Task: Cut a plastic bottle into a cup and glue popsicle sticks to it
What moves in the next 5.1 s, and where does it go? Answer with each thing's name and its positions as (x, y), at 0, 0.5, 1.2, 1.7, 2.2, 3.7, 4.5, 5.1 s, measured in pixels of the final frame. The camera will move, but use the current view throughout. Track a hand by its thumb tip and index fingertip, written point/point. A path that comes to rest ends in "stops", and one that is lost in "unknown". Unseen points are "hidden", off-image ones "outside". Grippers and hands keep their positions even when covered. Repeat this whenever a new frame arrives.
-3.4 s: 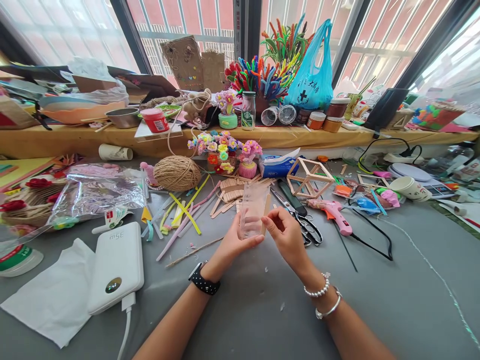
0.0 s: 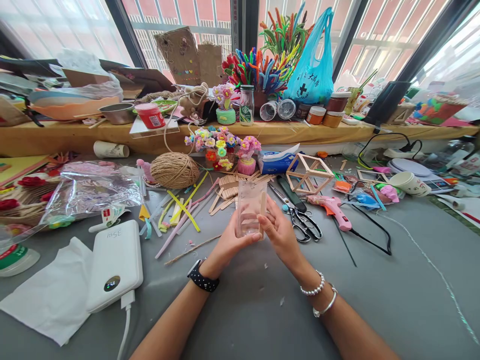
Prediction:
wooden popsicle stick: (263, 210) (260, 211) (257, 211) (257, 211) (258, 211) (251, 207) (258, 209) (259, 210)
left hand: (259, 234)/(250, 203) (261, 234)/(251, 205) (261, 235)/(263, 207) (261, 235)/(261, 205) (261, 235)/(259, 206) stops

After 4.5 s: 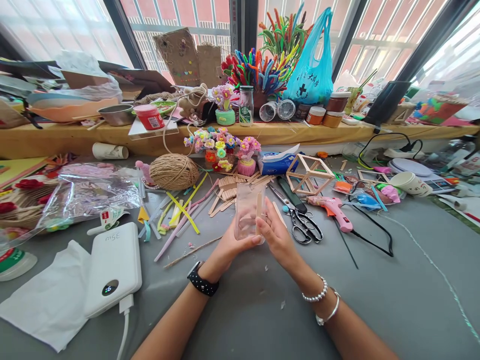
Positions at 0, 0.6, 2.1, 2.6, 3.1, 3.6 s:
clear plastic bottle cup: (250, 211) (250, 210) (259, 210) stops
wooden popsicle stick: (259, 211) (259, 211) (269, 217) stops
left hand: (261, 237)/(257, 208) (262, 237)/(258, 207) (267, 246)/(248, 204) (264, 238)/(246, 201) stops
right hand: (259, 219)/(264, 195) (259, 220)/(264, 194) (271, 210)/(268, 198) unknown

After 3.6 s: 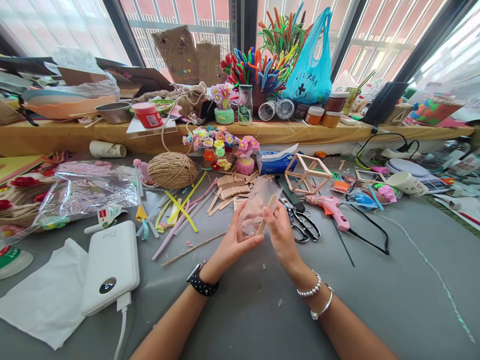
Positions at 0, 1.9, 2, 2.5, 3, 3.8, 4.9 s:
clear plastic bottle cup: (258, 207) (258, 208) (258, 208) (257, 208) (257, 208) (245, 202) (243, 200)
wooden popsicle stick: (266, 215) (266, 218) (267, 216) (268, 216) (267, 215) (251, 208) (248, 206)
left hand: (262, 236)/(248, 200) (264, 243)/(247, 203) (260, 237)/(247, 203) (259, 233)/(247, 206) (259, 232)/(247, 206) (247, 224)/(236, 201) (244, 221)/(234, 201)
right hand: (266, 211)/(267, 199) (267, 211)/(266, 199) (266, 211)/(266, 200) (267, 211)/(265, 200) (267, 211)/(266, 199) (283, 193)/(280, 184) (308, 168)/(304, 163)

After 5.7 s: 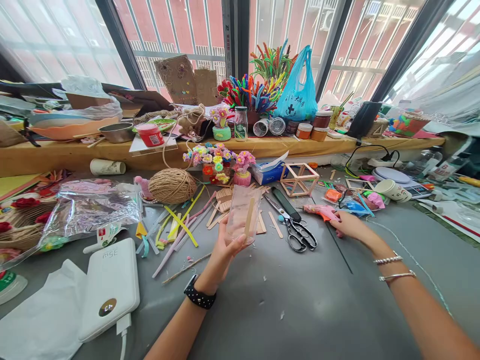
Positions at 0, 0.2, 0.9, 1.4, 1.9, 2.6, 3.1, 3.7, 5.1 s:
clear plastic bottle cup: (244, 214) (244, 214) (243, 213) (242, 214) (242, 214) (242, 213) (230, 210) (220, 207) (237, 214)
wooden popsicle stick: (249, 218) (249, 218) (249, 218) (250, 219) (249, 218) (249, 217) (236, 213) (227, 207) (243, 217)
pink hot glue gun: (325, 213) (328, 213) (342, 217) (342, 217) (342, 217) (342, 217) (342, 217) (342, 217) (339, 198)
dark green utility knife: (287, 205) (287, 205) (282, 201) (281, 198) (289, 181) (287, 186) (273, 198) (269, 194) (269, 194)
left hand: (246, 233)/(234, 213) (246, 233)/(234, 213) (246, 233)/(234, 213) (246, 234)/(234, 214) (246, 233)/(234, 213) (246, 234)/(234, 214) (236, 228)/(224, 210) (227, 223)/(213, 208) (242, 230)/(232, 212)
right hand: (330, 221)/(329, 221) (333, 221)/(332, 220) (287, 203)/(292, 205) (281, 199)/(287, 202) (293, 174)/(284, 183) (292, 179)/(284, 189) (275, 202)/(282, 203) (280, 194)/(278, 195) (330, 206)/(339, 208)

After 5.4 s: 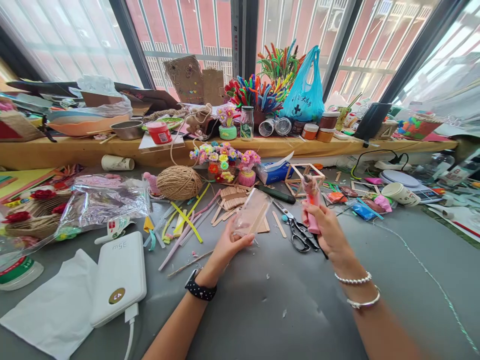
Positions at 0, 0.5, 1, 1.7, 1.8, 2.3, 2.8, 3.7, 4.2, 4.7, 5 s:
clear plastic bottle cup: (250, 215) (260, 221) (266, 221) stops
wooden popsicle stick: (260, 217) (266, 225) (250, 228) (240, 209) (246, 209) (250, 214) (259, 219) (262, 225) (260, 225) (257, 217) (256, 222)
pink hot glue gun: (312, 200) (300, 216) (302, 214) (296, 218) (296, 218) (301, 211) (307, 208) (306, 208) (306, 208) (304, 210) (295, 216)
left hand: (253, 234)/(243, 213) (259, 241)/(252, 220) (257, 236)/(255, 220) (239, 222)/(240, 216) (238, 223)/(238, 215) (240, 224)/(238, 219) (247, 230)/(245, 227) (248, 230)/(248, 225) (242, 224)/(245, 226) (244, 225)/(247, 223) (243, 225)/(245, 231)
right hand: (303, 204)/(302, 206) (294, 221)/(285, 217) (296, 220)/(290, 217) (290, 222)/(285, 220) (289, 222)/(285, 219) (294, 218)/(293, 215) (298, 220)/(306, 224) (296, 220)/(304, 224) (297, 220)/(305, 222) (292, 223)/(303, 224) (288, 227)/(296, 225)

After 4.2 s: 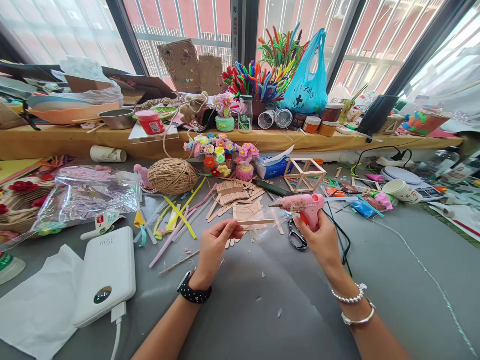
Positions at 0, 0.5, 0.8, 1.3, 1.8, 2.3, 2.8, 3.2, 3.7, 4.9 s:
wooden popsicle stick: (257, 222) (253, 214) (252, 219) (251, 228) (250, 228) (249, 224) (250, 231) (248, 239) (224, 252) (231, 222)
pink hot glue gun: (305, 205) (303, 208) (294, 214) (285, 217) (284, 218) (295, 211) stops
left hand: (237, 222)/(241, 223) (239, 222)/(243, 220) (238, 222)/(240, 228) (239, 222)/(240, 233) (240, 223)/(241, 234) (234, 219)/(236, 227) (233, 220)/(234, 226) (233, 219)/(235, 226) (230, 218)/(230, 229) (233, 219)/(245, 219)
right hand: (295, 217)/(303, 220) (290, 221)/(301, 221) (285, 225)/(294, 222) (280, 227)/(288, 224) (281, 229)/(289, 227) (286, 222)/(296, 226) stops

